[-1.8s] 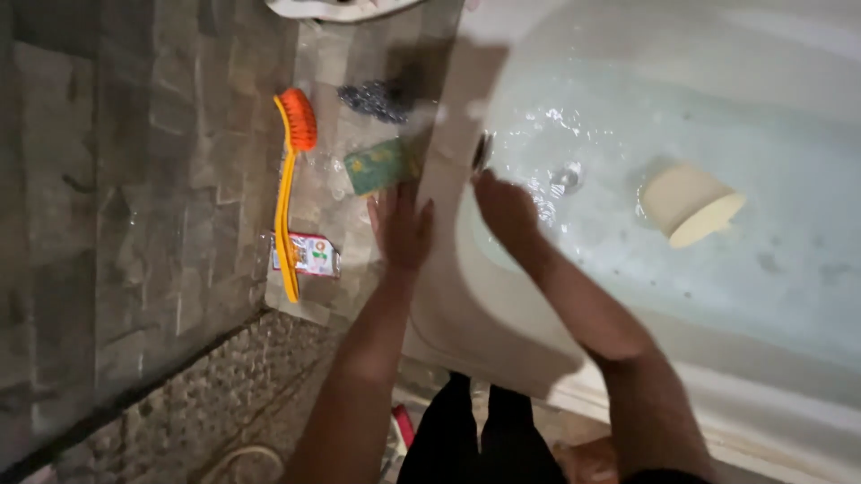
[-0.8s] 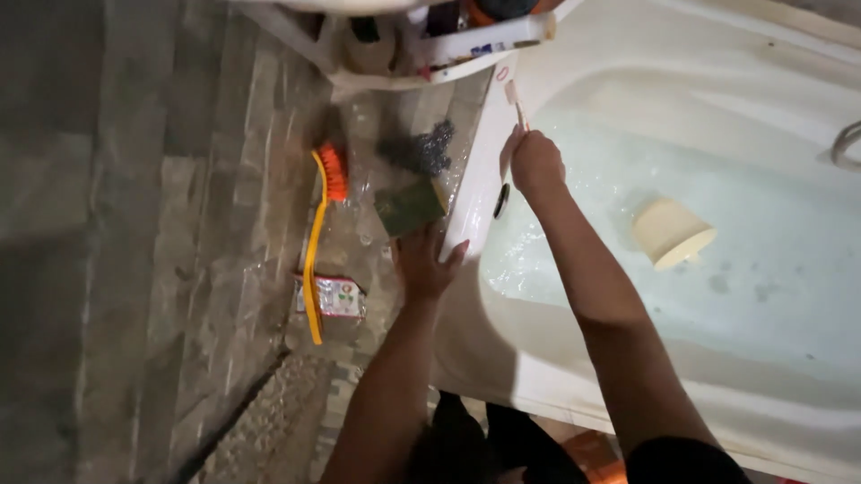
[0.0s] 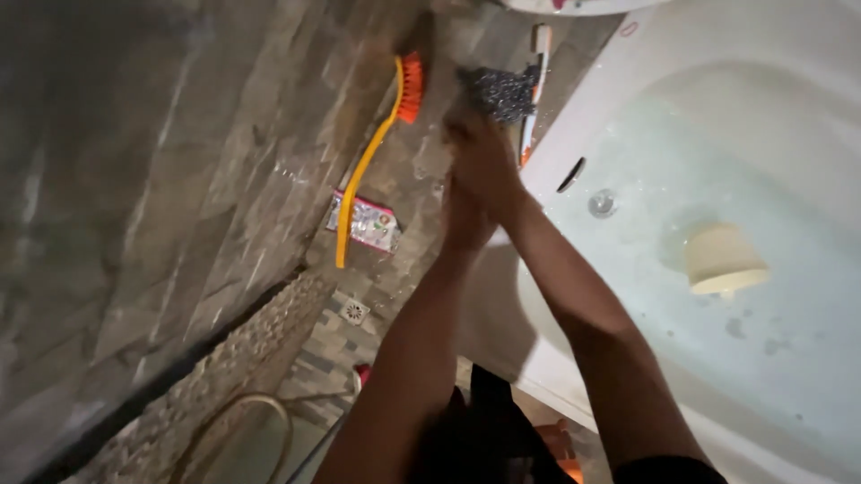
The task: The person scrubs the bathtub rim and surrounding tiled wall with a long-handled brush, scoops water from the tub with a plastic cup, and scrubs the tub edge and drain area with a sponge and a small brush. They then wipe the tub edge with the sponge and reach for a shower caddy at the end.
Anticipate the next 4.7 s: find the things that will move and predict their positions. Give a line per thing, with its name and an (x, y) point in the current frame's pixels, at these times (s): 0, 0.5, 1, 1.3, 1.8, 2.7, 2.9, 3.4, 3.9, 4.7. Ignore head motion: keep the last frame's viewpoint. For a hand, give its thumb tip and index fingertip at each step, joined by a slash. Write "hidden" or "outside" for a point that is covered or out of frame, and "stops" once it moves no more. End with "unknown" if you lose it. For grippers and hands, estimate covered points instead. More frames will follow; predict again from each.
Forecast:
green and yellow sponge: (464, 118) (558, 118) (633, 21) (598, 69) (569, 129) outside (624, 57) (624, 33) (624, 23) (555, 114)
left hand: (504, 189)/(483, 154) (488, 178)/(488, 154) (494, 173)/(492, 144) (498, 168)/(496, 146) (500, 174)/(497, 150) (506, 167)/(501, 140) (507, 159)/(501, 132) (501, 157)/(499, 129) (509, 167)/(497, 129) (494, 158)/(492, 129)
right hand: (456, 154)/(447, 129) (549, 148)/(557, 106) (591, 44)/(612, 3) (587, 83)/(593, 48) (563, 148)/(565, 110) (684, 10)/outside (606, 88)/(623, 42) (596, 69)/(601, 30) (575, 55)/(596, 8) (540, 132)/(545, 86)

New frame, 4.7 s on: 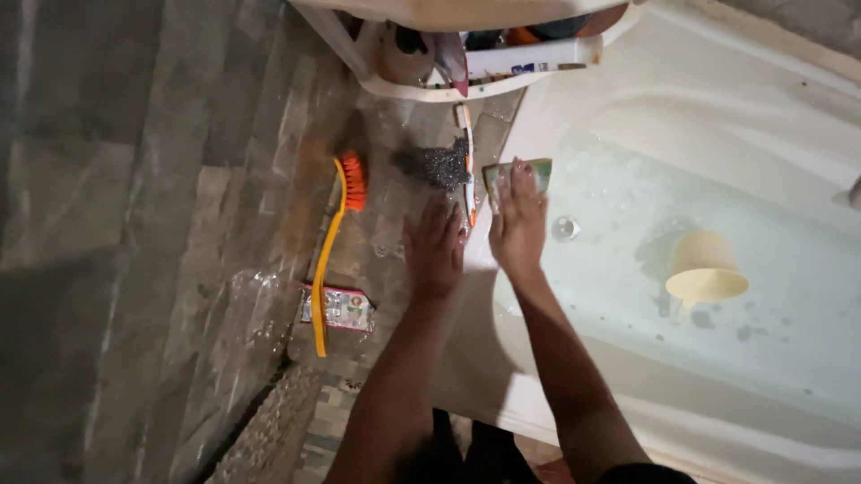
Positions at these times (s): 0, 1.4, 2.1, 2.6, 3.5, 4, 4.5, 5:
green and yellow sponge: (518, 179) (606, 73) (558, 73) (582, 91) (508, 289) (361, 284) stops
long-handled orange scrub brush: (324, 250) (324, 250) (324, 250) (324, 250) (324, 250) (302, 266) (366, 308) (502, 263)
left hand: (463, 232)/(457, 204) (479, 237)/(468, 209) (468, 236)/(461, 209) (476, 245)/(474, 216) (451, 390)/(445, 365) (308, 276)/(301, 268) (365, 319)/(365, 308) (437, 333)/(432, 305)
right hand: (505, 199)/(502, 158) (616, 88)/(626, 46) (539, 99)/(543, 67) (566, 118)/(563, 81) (485, 347)/(484, 321) (373, 413)/(369, 392) (394, 360)/(390, 340) (500, 232)/(516, 195)

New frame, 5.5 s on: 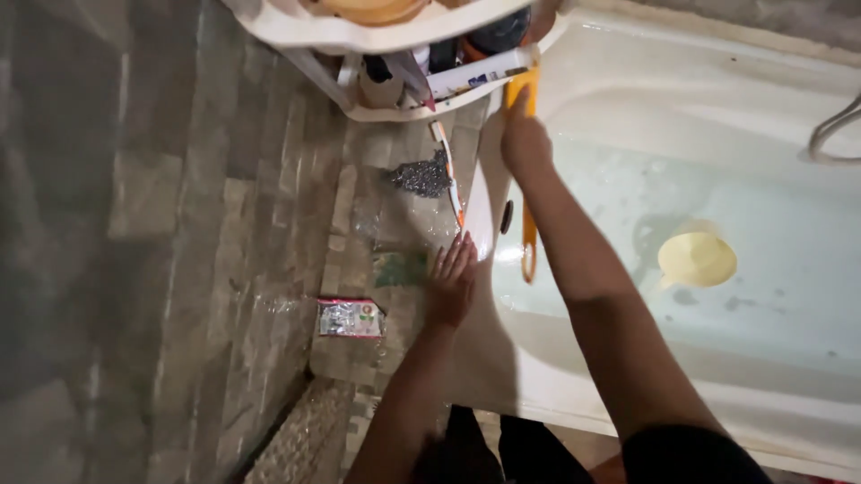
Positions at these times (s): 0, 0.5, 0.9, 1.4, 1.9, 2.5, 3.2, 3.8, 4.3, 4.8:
long-handled orange scrub brush: (526, 168) (515, 217) (511, 229) (521, 251) (588, 181) (593, 168) (660, 112) (593, 122) (644, 102) (555, 135)
left hand: (471, 272)/(475, 247) (474, 263)/(476, 237) (474, 261)/(477, 248) (487, 263)/(482, 239) (486, 263)/(483, 246) (483, 263)/(479, 239) (473, 260)/(475, 237) (469, 263)/(470, 239) (470, 259)/(470, 234) (469, 250)/(471, 230)
right hand: (512, 137)/(528, 96) (504, 176)/(519, 134) (496, 189)/(509, 143) (516, 204)/(518, 160) (579, 151)/(584, 115) (574, 148)/(574, 145) (638, 82)/(639, 81) (584, 84)/(584, 89) (632, 45)/(639, 53) (533, 119)/(532, 62)

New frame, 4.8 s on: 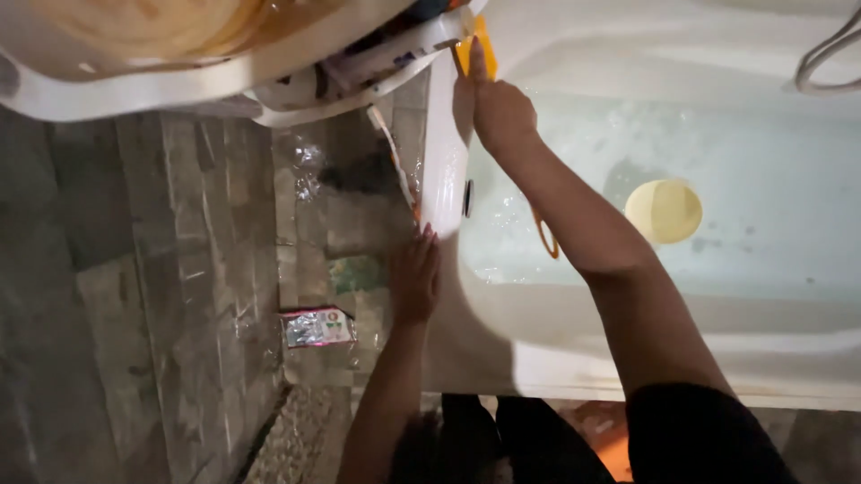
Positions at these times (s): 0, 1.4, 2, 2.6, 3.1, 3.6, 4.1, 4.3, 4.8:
long-handled orange scrub brush: (511, 137) (484, 207) (447, 217) (398, 217) stops
left hand: (435, 263)/(435, 242) (451, 263)/(448, 246) (456, 271)/(452, 247) (478, 273)/(468, 247) (477, 274)/(472, 252) (476, 270)/(469, 245) (481, 271)/(477, 243) (480, 270)/(474, 241) (474, 266)/(474, 244)
right hand: (490, 117)/(482, 57) (463, 179)/(470, 136) (431, 183)/(445, 142) (594, 246)/(581, 240) (591, 176)/(568, 159) (584, 225)/(573, 229) (584, 219)/(565, 211) (592, 242)/(571, 236) (588, 154)/(559, 149)

